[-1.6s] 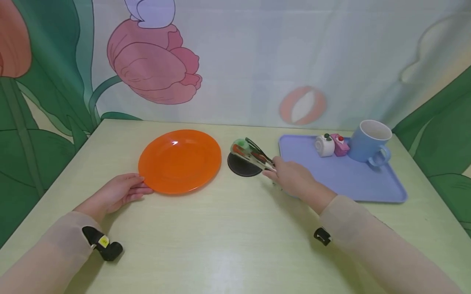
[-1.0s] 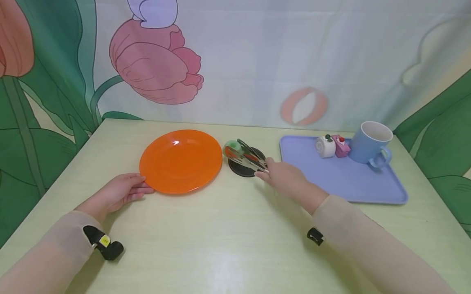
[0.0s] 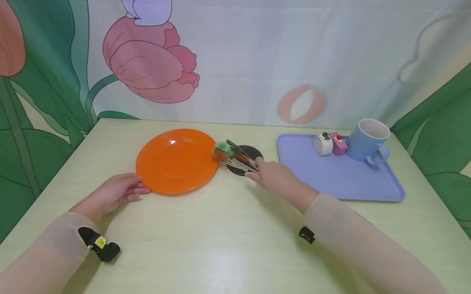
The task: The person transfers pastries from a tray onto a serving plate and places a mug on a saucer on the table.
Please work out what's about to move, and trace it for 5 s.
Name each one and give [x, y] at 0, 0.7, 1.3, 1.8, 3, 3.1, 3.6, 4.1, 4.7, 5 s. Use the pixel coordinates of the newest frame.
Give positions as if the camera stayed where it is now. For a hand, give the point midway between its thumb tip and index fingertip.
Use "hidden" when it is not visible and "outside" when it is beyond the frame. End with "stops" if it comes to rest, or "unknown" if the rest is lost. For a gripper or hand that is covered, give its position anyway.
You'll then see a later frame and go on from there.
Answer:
metal tongs: [244, 163] [239, 164] [234, 164] [232, 164] [220, 167] [219, 167] [215, 168] [210, 168] [205, 169] [203, 169]
round green pastry: [222, 150] [217, 151] [212, 151] [209, 153] [197, 155] [196, 155] [192, 157] [187, 157] [182, 159] [179, 159]
right hand: [251, 170] [248, 173] [243, 172] [240, 173] [230, 175] [230, 175] [225, 176] [221, 174] [216, 174] [213, 174]

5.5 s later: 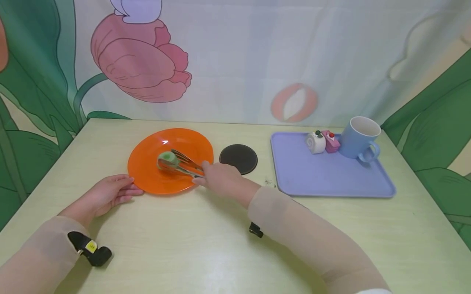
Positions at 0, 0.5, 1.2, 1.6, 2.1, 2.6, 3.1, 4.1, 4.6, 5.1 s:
metal tongs: [191, 169] [186, 170] [180, 171] [179, 171] [179, 171] [181, 171] [184, 174] [199, 175] [210, 174] [220, 171]
round green pastry: [168, 160] [162, 162] [157, 164] stops
right hand: [203, 175] [197, 173] [192, 176] [191, 177] [190, 177] [192, 176] [194, 179] [209, 181] [219, 181] [228, 179]

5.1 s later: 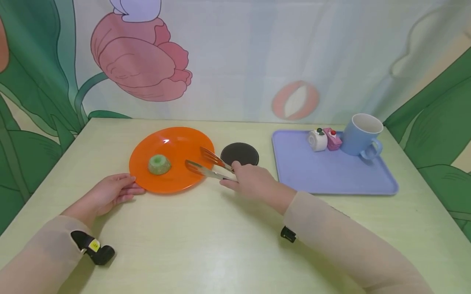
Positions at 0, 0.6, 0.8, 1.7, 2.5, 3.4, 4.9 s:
metal tongs: [221, 170] [235, 167] [242, 165] [258, 163] [271, 161] [294, 162] [325, 163]
right hand: [230, 178] [242, 173] [248, 170] [262, 169] [273, 163] [294, 168] [320, 168]

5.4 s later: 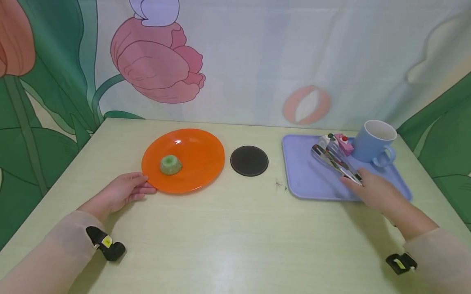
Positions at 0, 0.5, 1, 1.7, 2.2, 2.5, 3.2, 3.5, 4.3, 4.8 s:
metal tongs: [343, 167] [350, 168] [354, 169] [355, 170] [356, 171] [355, 170] [352, 172] [350, 171] [347, 166] [344, 162]
right hand: [339, 171] [346, 172] [350, 172] [352, 174] [353, 175] [352, 175] [348, 176] [347, 174] [342, 172] [339, 169]

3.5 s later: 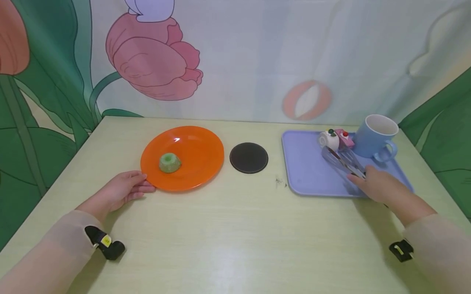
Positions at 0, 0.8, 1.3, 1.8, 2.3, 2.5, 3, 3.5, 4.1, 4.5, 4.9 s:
metal tongs: [351, 167] [348, 163] [345, 158] [344, 157] [344, 156] [343, 156] [345, 156] [347, 156] [347, 158] [345, 159] [342, 159]

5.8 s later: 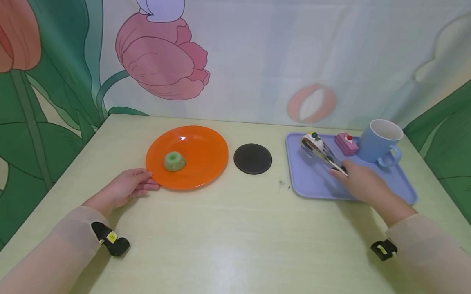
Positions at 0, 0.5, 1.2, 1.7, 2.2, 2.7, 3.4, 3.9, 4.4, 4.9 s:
metal tongs: [331, 160] [328, 160] [323, 161] [317, 159] [310, 157] [307, 157] [302, 157] [299, 157] [296, 156] [291, 155]
white roll cake: [313, 143] [309, 143] [304, 142] [297, 141] [291, 141] [288, 140] [283, 139] [279, 139] [277, 138] [270, 139]
right hand: [327, 172] [324, 171] [320, 171] [314, 168] [309, 166] [307, 166] [302, 165] [299, 167] [297, 165] [291, 162]

